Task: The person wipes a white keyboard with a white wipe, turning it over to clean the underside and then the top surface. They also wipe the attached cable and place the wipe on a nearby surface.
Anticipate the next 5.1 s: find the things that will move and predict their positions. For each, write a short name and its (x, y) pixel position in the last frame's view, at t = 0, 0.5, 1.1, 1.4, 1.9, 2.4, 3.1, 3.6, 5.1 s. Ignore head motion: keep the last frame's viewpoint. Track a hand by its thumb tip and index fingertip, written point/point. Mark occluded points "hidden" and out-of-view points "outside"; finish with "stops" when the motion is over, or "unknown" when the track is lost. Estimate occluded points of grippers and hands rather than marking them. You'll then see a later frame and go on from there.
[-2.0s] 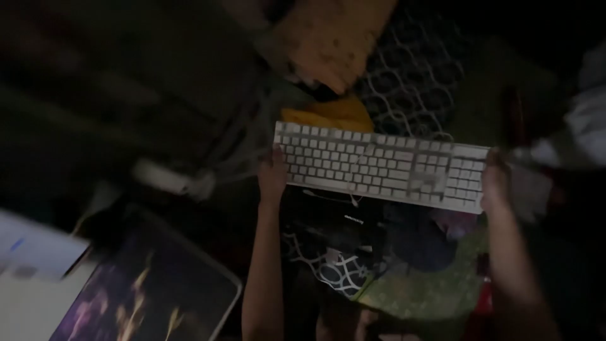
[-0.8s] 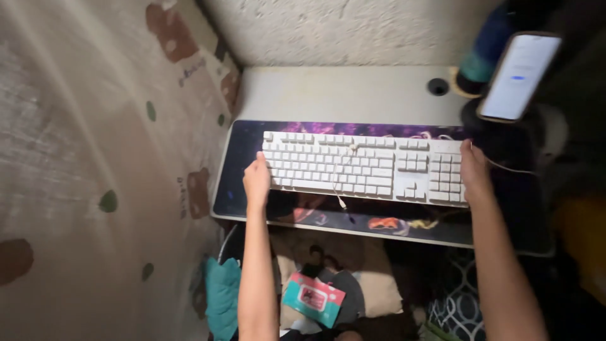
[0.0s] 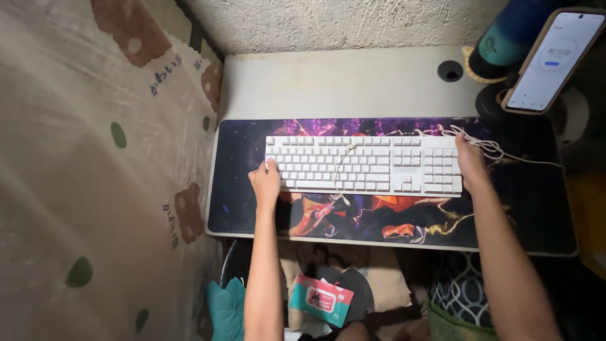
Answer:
white keyboard: (364, 166) (364, 168) (360, 161) (364, 162) (360, 165) (350, 166) (370, 151) (362, 173) (308, 167)
short white cable: (337, 173) (335, 176) (335, 176) (335, 176) (371, 124) (365, 107) stops
left hand: (271, 160)/(270, 161) (260, 135)/(270, 151) (267, 129)/(278, 138) (267, 128)/(275, 139) (261, 134)/(275, 148) (259, 139)/(269, 150) (250, 151)/(257, 144) (266, 192)/(263, 180) (214, 323)/(196, 316)
right hand: (458, 133)/(451, 138) (463, 136)/(449, 144) (466, 126)/(462, 131) (401, 162)/(402, 147) (368, 141)/(369, 137) (428, 127)/(430, 116) (523, 153)/(494, 134) (469, 183)/(479, 172) (217, 324)/(201, 311)

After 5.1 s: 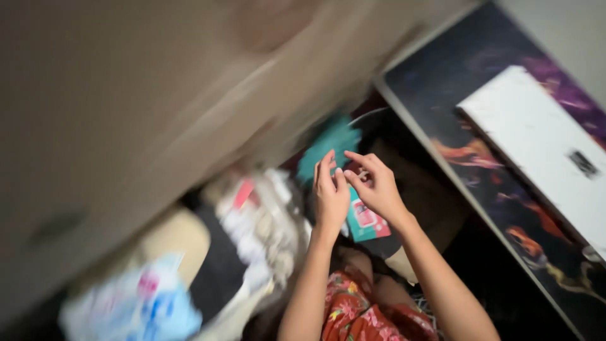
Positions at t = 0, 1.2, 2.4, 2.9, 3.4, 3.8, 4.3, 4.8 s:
white keyboard: (554, 163) (554, 163) (557, 132) (561, 138) (583, 158) (583, 164) (580, 167) (586, 162)
crumpled white wipe: hidden (385, 134) (503, 71) (550, 95) outside (548, 170) (580, 243) (502, 177)
left hand: (338, 170)/(332, 152) (372, 157)/(369, 145) (458, 111)/(456, 89) (460, 114)/(452, 94) (462, 124)/(457, 101) (491, 153)/(501, 138) (454, 132)/(462, 117) (449, 115)/(455, 100)
right hand: (346, 174)/(345, 154) (390, 131)/(390, 122) (500, 82)/(498, 68) (546, 103)/(548, 92) (587, 204)/(588, 198) (541, 183)/(543, 164) (540, 227)/(565, 223) (479, 192)/(496, 179)

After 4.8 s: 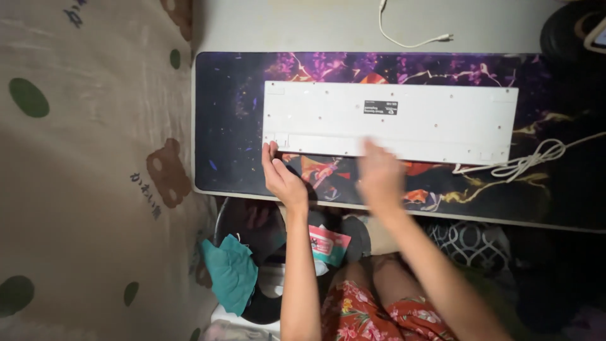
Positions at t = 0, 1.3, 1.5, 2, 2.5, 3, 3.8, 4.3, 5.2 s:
white keyboard: (388, 122) (402, 111) (400, 113) (398, 111) (394, 114) (391, 130) (348, 140) (352, 140) (372, 144)
crumpled white wipe: (366, 144) (488, 145) (532, 161) (520, 142) (495, 147) (345, 152) (270, 141) (282, 134) (279, 148)
left hand: (274, 160)/(266, 142) (425, 159)/(443, 140) (456, 158)/(462, 137) (465, 169)/(478, 160) (461, 160)/(459, 153) (293, 154)/(278, 129) (272, 154)/(266, 153) (271, 156)/(258, 152) (271, 158)/(262, 147)
right hand: (367, 172)/(365, 152) (502, 157)/(492, 138) (524, 168)/(523, 159) (529, 148)/(525, 134) (500, 153)/(493, 151) (355, 156)/(347, 150) (285, 138)/(273, 137) (297, 137)/(280, 138) (298, 147)/(282, 147)

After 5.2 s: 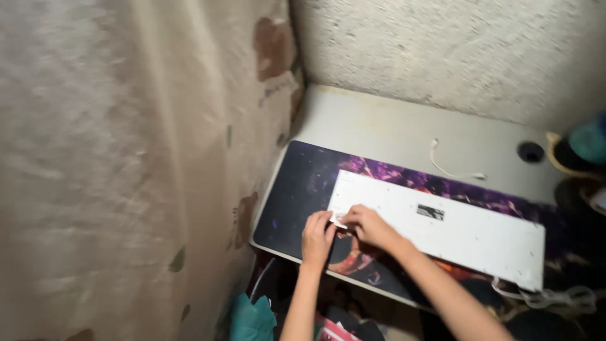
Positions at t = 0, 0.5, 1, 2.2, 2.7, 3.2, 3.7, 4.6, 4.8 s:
white keyboard: (434, 228) (429, 230) (441, 230) (429, 222) (433, 222) (435, 217) stops
crumpled white wipe: (340, 221) (472, 253) (498, 246) (472, 174) (429, 193) (429, 194) (357, 171) (356, 181) (355, 178)
left hand: (334, 226)/(331, 214) (401, 259)/(414, 233) (423, 239)/(425, 223) (418, 180)/(412, 182) (405, 199)/(389, 177) (404, 198)/(391, 175) (350, 206)/(330, 186) (336, 229)/(317, 202) (345, 224)/(329, 196)
right hand: (356, 224)/(343, 221) (482, 266)/(474, 254) (482, 255)/(491, 236) (475, 175)/(474, 172) (432, 198)/(432, 184) (435, 200)/(428, 195) (365, 173)/(360, 169) (358, 204)/(352, 194) (357, 195)/(349, 177)

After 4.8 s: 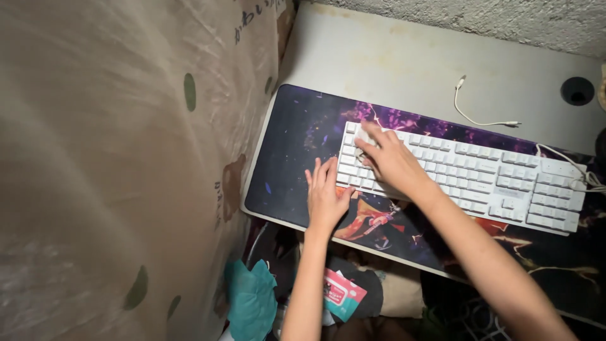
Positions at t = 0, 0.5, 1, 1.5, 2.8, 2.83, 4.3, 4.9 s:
crumpled white wipe: (365, 137) (365, 174) (408, 185) (504, 201) (577, 185) (582, 183) (530, 188) (534, 188)
left hand: (351, 190)/(332, 159) (340, 189)/(338, 164) (370, 182)/(365, 159) (442, 190)/(445, 168) (466, 183)/(473, 161) stops
right hand: (367, 158)/(357, 137) (377, 173)/(366, 163) (428, 194)/(424, 175) (513, 210)/(508, 193) (571, 192)/(578, 191) (571, 189)/(580, 185) (533, 205)/(534, 184) (534, 198)/(544, 177)

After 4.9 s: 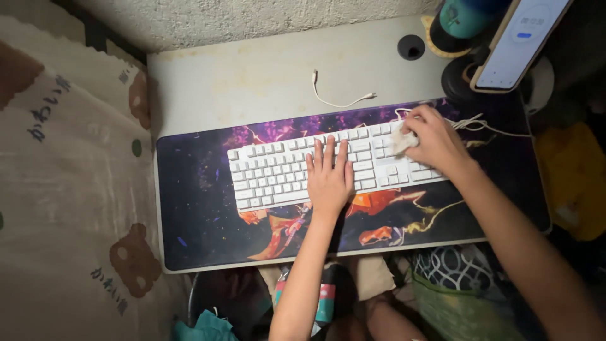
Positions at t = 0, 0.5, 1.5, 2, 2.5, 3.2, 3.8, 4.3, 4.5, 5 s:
crumpled white wipe: (403, 140) (394, 162) (401, 156) (447, 127) (417, 116) (394, 126) (422, 119) (420, 115) (429, 122) (423, 135)
right hand: (408, 149)/(406, 128) (411, 172)/(403, 163) (410, 175)/(404, 156) (459, 141)/(452, 127) (421, 124)/(424, 117) (402, 131)/(401, 121) (437, 124)/(423, 121) (415, 124)/(411, 114) (440, 135)/(426, 130) (428, 131)/(414, 132)

